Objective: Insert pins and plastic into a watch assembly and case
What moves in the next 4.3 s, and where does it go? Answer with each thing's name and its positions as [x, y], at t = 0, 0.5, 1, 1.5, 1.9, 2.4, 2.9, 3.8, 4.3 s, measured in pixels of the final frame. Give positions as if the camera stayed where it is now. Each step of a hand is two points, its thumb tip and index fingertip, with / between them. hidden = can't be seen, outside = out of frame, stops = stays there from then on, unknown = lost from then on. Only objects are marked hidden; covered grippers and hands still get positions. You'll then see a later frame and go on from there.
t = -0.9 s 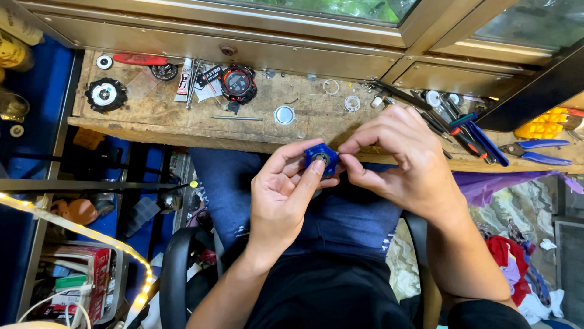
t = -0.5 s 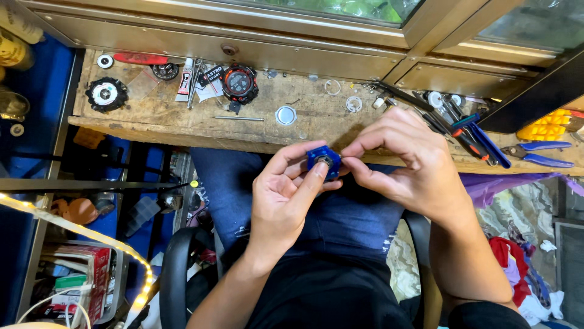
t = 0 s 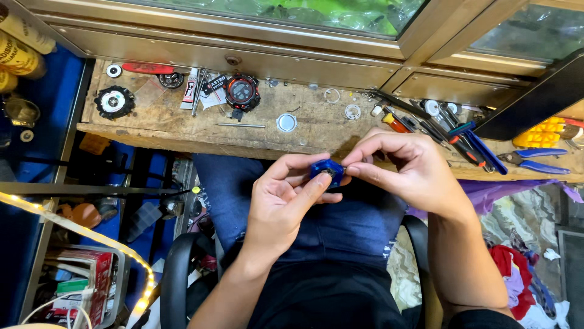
blue watch case with movement: [327, 173] [328, 179] [311, 172] [306, 164] [307, 161] [314, 160] [315, 161] [319, 166] [322, 171]
white plastic spacer ring: [352, 111] [352, 111] [352, 111] [350, 112] [350, 108] [315, 162] [320, 164] [322, 168] [325, 174]
left hand: [324, 179]/[323, 157] [328, 187]/[328, 168] [318, 178]/[317, 160] [302, 169]/[305, 151] [302, 166]/[306, 147] [303, 162]/[315, 146] [315, 166]/[317, 145] [318, 173]/[321, 150] [320, 176]/[326, 157]
right hand: [350, 168]/[346, 163] [347, 178]/[345, 174] [344, 166]/[340, 152] [348, 115]/[354, 104] [348, 117]/[354, 105] [321, 168]/[314, 153] [324, 171]/[318, 153] [325, 178]/[326, 153] [331, 181]/[332, 158]

